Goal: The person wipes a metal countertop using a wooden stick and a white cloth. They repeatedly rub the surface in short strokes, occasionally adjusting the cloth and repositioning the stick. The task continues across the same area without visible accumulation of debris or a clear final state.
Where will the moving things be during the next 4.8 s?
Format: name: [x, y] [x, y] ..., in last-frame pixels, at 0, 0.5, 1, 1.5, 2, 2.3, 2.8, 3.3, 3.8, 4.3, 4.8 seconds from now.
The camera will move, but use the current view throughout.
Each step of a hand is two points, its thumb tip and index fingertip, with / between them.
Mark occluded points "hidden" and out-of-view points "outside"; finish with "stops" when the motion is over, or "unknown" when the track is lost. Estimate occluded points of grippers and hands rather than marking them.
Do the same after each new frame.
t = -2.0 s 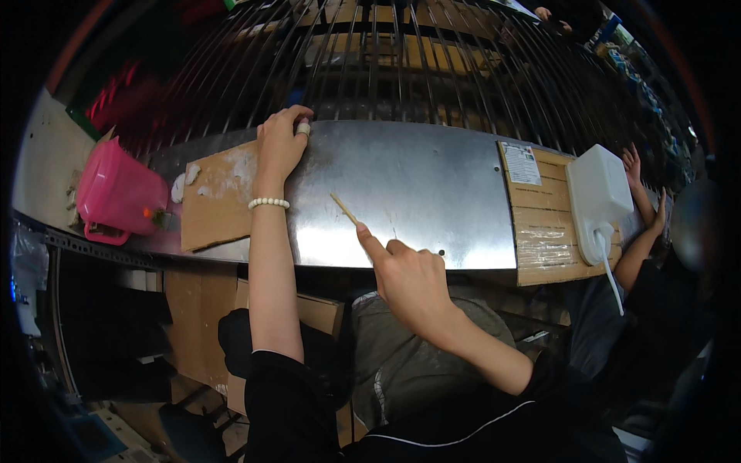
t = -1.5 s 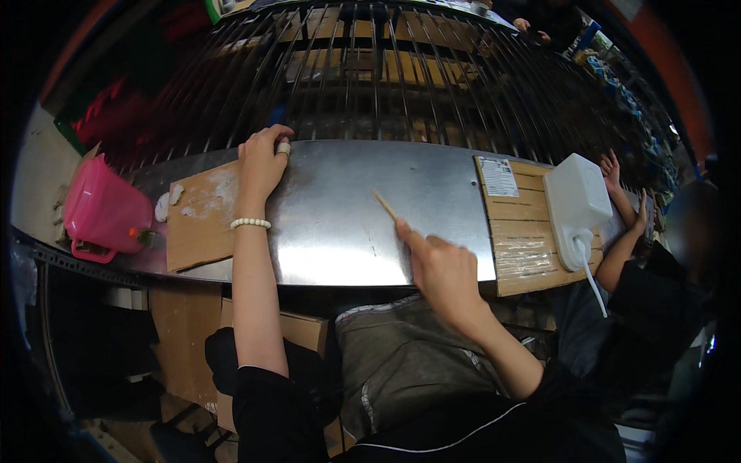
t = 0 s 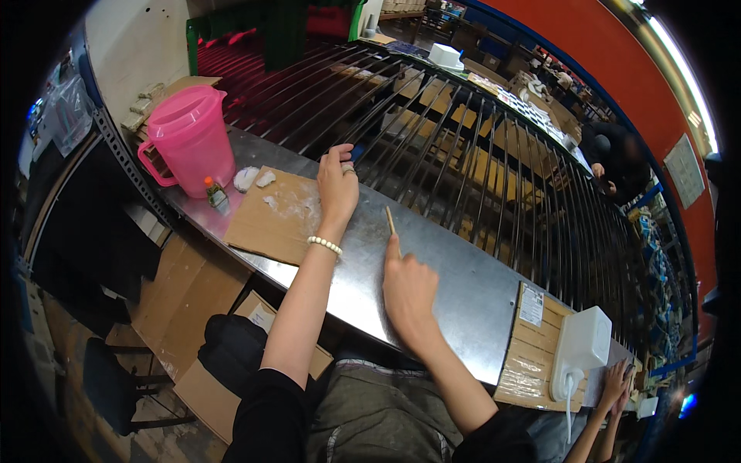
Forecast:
thin wooden stick: [391, 222] [389, 225] [387, 226] [386, 223] [385, 221] [393, 216] [392, 224] [391, 230] [406, 226] [406, 224] [373, 217]
right hand: [395, 268]/[396, 242] [398, 267]/[399, 240] [397, 265]/[396, 239] [399, 266]/[398, 239] [398, 262]/[396, 236] [402, 257]/[400, 233] [401, 267]/[400, 238] [402, 276]/[402, 247] [414, 269]/[409, 247] [420, 254]/[418, 237] [388, 255]/[382, 231]

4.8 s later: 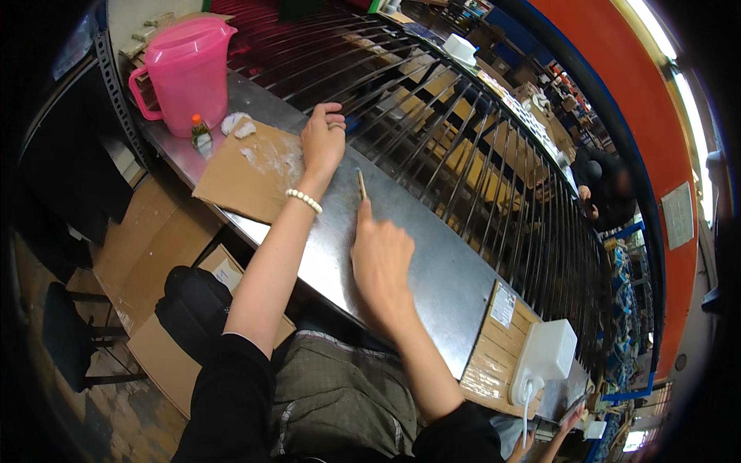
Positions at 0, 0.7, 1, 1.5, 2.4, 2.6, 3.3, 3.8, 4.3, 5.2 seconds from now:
thin wooden stick: [362, 186] [360, 186] [358, 189] [378, 171] [357, 168] [341, 184] [349, 168] [336, 188] [353, 166] [346, 176]
right hand: [372, 228]/[369, 203] [369, 227]/[368, 200] [366, 228]/[366, 205] [373, 212]/[377, 188] [356, 204]/[359, 184] [348, 213]/[352, 196] [343, 205]/[350, 185] [336, 221]/[344, 202] [345, 201]/[352, 187] [344, 208]/[349, 188]

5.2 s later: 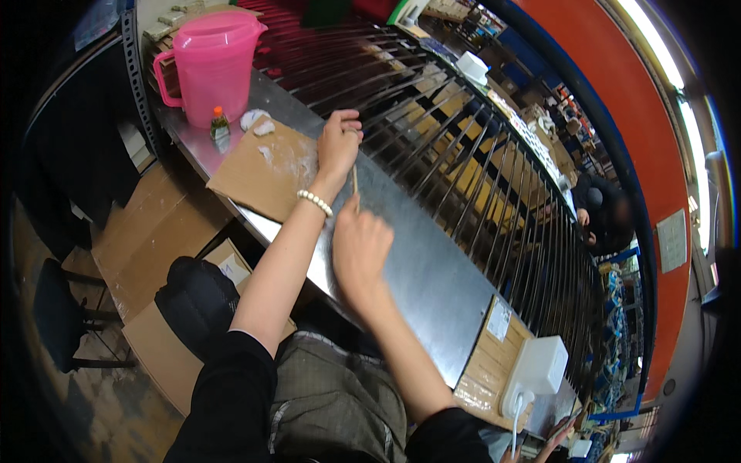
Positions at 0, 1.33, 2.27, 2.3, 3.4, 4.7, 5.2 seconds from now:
thin wooden stick: [355, 182] [352, 188] [377, 193] [383, 189] [361, 209] [362, 209] [351, 214]
right hand: [351, 213]/[357, 194] [352, 225]/[356, 201] [372, 232]/[378, 211] [377, 227]/[383, 206] [359, 266]/[361, 230] [370, 262]/[365, 230] [370, 259]/[366, 231]

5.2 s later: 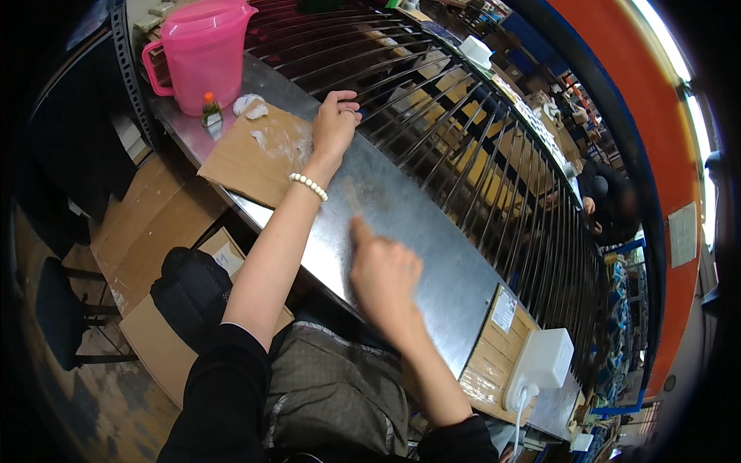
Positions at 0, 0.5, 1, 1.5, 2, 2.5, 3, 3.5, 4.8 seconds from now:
thin wooden stick: [353, 200] [348, 215] [365, 212] [366, 201] [369, 225] [355, 255] [446, 269] [463, 281] [458, 286]
left hand: [348, 115]/[358, 96] [347, 115]/[356, 96] [349, 115]/[358, 98] [345, 115]/[354, 97] [353, 116]/[362, 98] [364, 115]/[365, 99] [361, 109]/[364, 97] stops
right hand: [373, 248]/[369, 218] [373, 260]/[371, 227] [376, 267]/[373, 233] [376, 260]/[375, 223] [378, 276]/[377, 247] [375, 300]/[368, 268] [440, 310]/[440, 286] [458, 316]/[460, 295] [431, 305]/[427, 292]

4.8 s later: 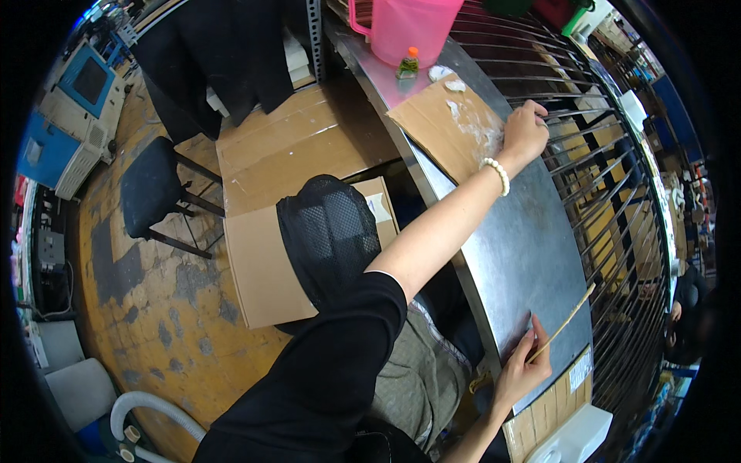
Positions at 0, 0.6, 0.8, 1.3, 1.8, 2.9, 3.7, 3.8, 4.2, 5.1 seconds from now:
thin wooden stick: [563, 324] [556, 317] [556, 315] [551, 306] [570, 302] [497, 149] [477, 134] [490, 129] [475, 133] [475, 138]
cardboard piece with white smears: [450, 125] [450, 125] [450, 125] [450, 125] [461, 178] [545, 289] [541, 267] [546, 272] [543, 268] [542, 266]
left hand: [537, 123]/[539, 114] [532, 126]/[535, 118] [536, 147]/[542, 137] [559, 176]/[573, 165] [467, 246]/[460, 199] [519, 306]/[535, 268] [533, 297]/[541, 261] stops
right hand: [533, 332]/[534, 318] [527, 329]/[529, 316] [526, 329]/[528, 316] [524, 326]/[539, 307] [535, 324]/[552, 309] [527, 195]/[517, 162] [483, 173]/[482, 159] [487, 163]/[486, 151] [473, 172]/[475, 162] [473, 166]/[475, 161]

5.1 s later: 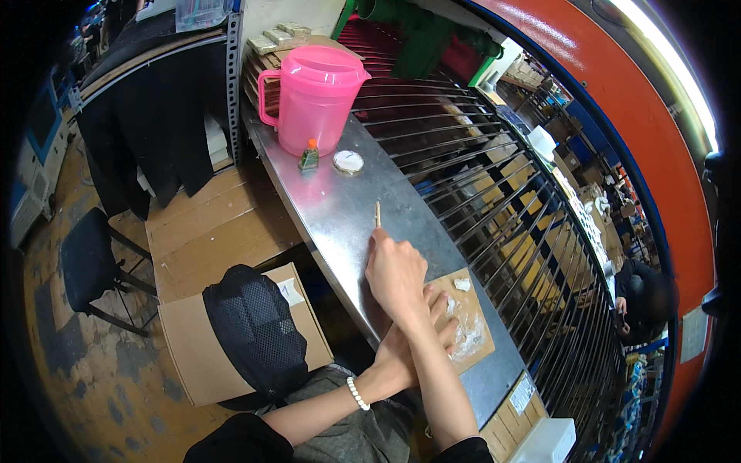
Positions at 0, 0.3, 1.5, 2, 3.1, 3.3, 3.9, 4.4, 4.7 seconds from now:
thin wooden stick: [377, 216] [356, 204] [352, 199] [414, 192] [408, 221] [418, 217] [420, 214] [400, 218] [390, 232]
right hand: [377, 243]/[379, 238] [359, 237]/[359, 228] [368, 223]/[363, 209] [417, 220]/[420, 205] [401, 253]/[408, 245] [404, 249]/[410, 237] [409, 243]/[414, 236] [398, 246]/[399, 237] [393, 270]/[398, 252]

